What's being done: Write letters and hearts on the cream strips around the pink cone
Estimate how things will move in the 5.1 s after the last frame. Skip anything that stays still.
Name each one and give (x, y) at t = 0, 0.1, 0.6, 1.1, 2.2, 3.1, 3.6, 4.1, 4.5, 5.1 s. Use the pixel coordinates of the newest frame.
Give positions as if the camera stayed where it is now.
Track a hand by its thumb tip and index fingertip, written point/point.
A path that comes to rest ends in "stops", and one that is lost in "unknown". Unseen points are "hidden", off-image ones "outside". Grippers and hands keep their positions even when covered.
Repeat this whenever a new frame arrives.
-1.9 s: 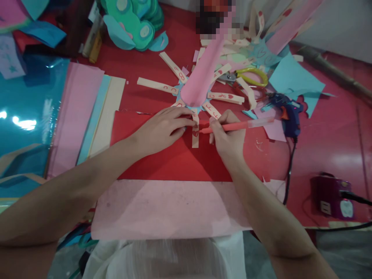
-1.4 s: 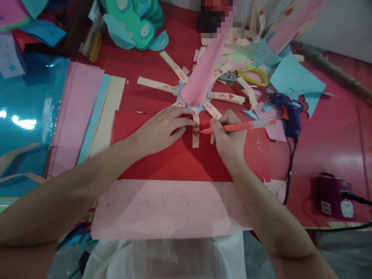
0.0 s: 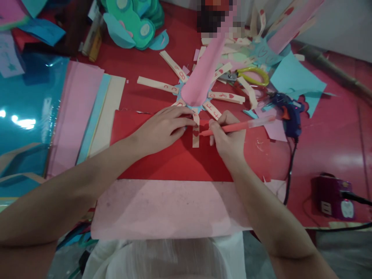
red marker pen: (237, 126) (237, 126) (235, 135) (213, 146) (206, 143) (216, 135) (214, 134) (213, 134) (213, 135) (218, 135)
pink paper cone with cream strips: (199, 81) (199, 81) (199, 81) (200, 80) (202, 78) (195, 82) (195, 82) (196, 83) (202, 84) (211, 92)
left hand: (182, 126)/(195, 128) (182, 126)/(195, 128) (184, 124)/(194, 129) (177, 110)/(176, 96) (169, 104)/(179, 99) (178, 109)/(187, 108) (165, 112)/(168, 96) (164, 105)/(175, 99) (166, 100)/(178, 100) (180, 111)/(181, 110)
right hand: (210, 120)/(220, 133) (211, 119)/(221, 133) (220, 112)/(218, 110) (188, 140)/(189, 129) (192, 134)/(189, 129) (204, 125)/(201, 121) (203, 126)/(198, 120) (204, 125)/(198, 121) (204, 126)/(199, 121) (209, 123)/(208, 117)

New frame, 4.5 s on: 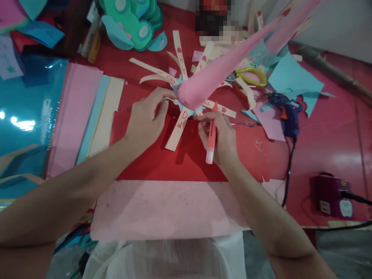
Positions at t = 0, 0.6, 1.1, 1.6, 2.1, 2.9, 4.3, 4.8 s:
red marker pen: (212, 135) (217, 136) (216, 132) (214, 132) (226, 130) (247, 136) (251, 141) (252, 139)
pink paper cone with cream strips: (201, 85) (209, 93) (203, 81) (198, 82) (198, 82) (197, 78) stops
left hand: (164, 101)/(177, 101) (178, 112)/(180, 111) (173, 114)/(180, 114) (173, 113)/(178, 113) (182, 117)/(187, 111) (180, 120)/(187, 110) (182, 120)/(178, 128) (185, 122)/(181, 134)
right hand: (203, 126)/(197, 121) (208, 123)/(206, 117) (206, 124)/(204, 117) (205, 125)/(203, 119) (214, 120)/(214, 116) (245, 113)/(249, 108) (253, 115)/(252, 107) (253, 118)/(244, 89)

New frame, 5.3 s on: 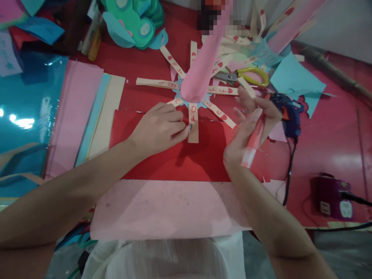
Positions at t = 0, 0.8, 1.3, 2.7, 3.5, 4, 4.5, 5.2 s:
red marker pen: (254, 139) (252, 138) (246, 130) (235, 129) stops
left hand: (189, 125)/(178, 134) (188, 125)/(194, 121) (189, 126)/(193, 130) (188, 128)/(188, 134) stops

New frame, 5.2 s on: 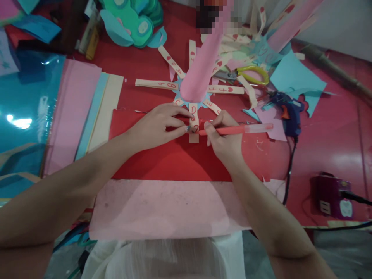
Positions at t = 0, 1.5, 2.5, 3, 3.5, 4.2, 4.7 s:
red marker pen: (235, 130) (233, 127) (229, 129) (235, 123) (237, 122) (234, 127) (232, 129)
left hand: (186, 126)/(189, 132) (187, 128)/(188, 134) (187, 127)/(188, 133) (189, 127)/(189, 134) (185, 126)/(188, 134) (185, 126)/(183, 137) (186, 126)/(185, 137)
right hand: (206, 122)/(216, 133) (206, 117)/(215, 130) (200, 118)/(211, 130) (215, 107)/(216, 124) (212, 111)/(211, 123) (205, 119)/(211, 128) (202, 121)/(208, 130)

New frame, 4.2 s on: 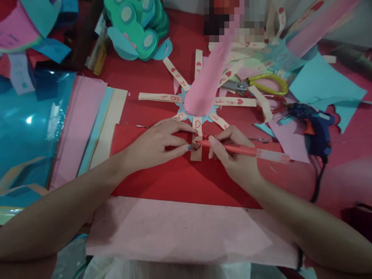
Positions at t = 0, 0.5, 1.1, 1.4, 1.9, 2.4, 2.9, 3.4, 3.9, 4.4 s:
left hand: (188, 144)/(185, 154) (189, 145)/(188, 154) (189, 144)/(190, 153) (189, 145)/(188, 153) (189, 144)/(191, 151) (195, 157)/(197, 136) (192, 155)/(201, 136) (190, 151)/(200, 137) (188, 148)/(196, 136) (182, 139)/(194, 140)

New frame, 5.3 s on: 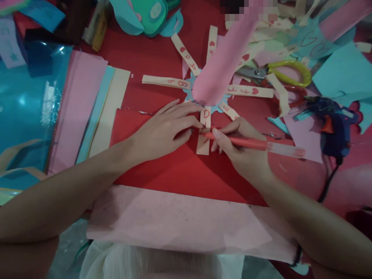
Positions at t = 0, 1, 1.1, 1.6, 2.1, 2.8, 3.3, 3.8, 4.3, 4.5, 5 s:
red marker pen: (253, 143) (256, 145) (256, 145) (258, 146) (262, 146) (258, 143) (254, 147) (255, 148) (257, 148) (258, 148) (259, 144)
right hand: (213, 132)/(219, 141) (214, 133)/(224, 147) (215, 133)/(224, 148) (217, 134)/(226, 148) (219, 134)/(228, 148) (219, 129)/(226, 142) (215, 132)/(221, 144) (214, 133)/(224, 149) (215, 134)/(226, 150) (216, 134)/(227, 149) (221, 129)/(228, 143)

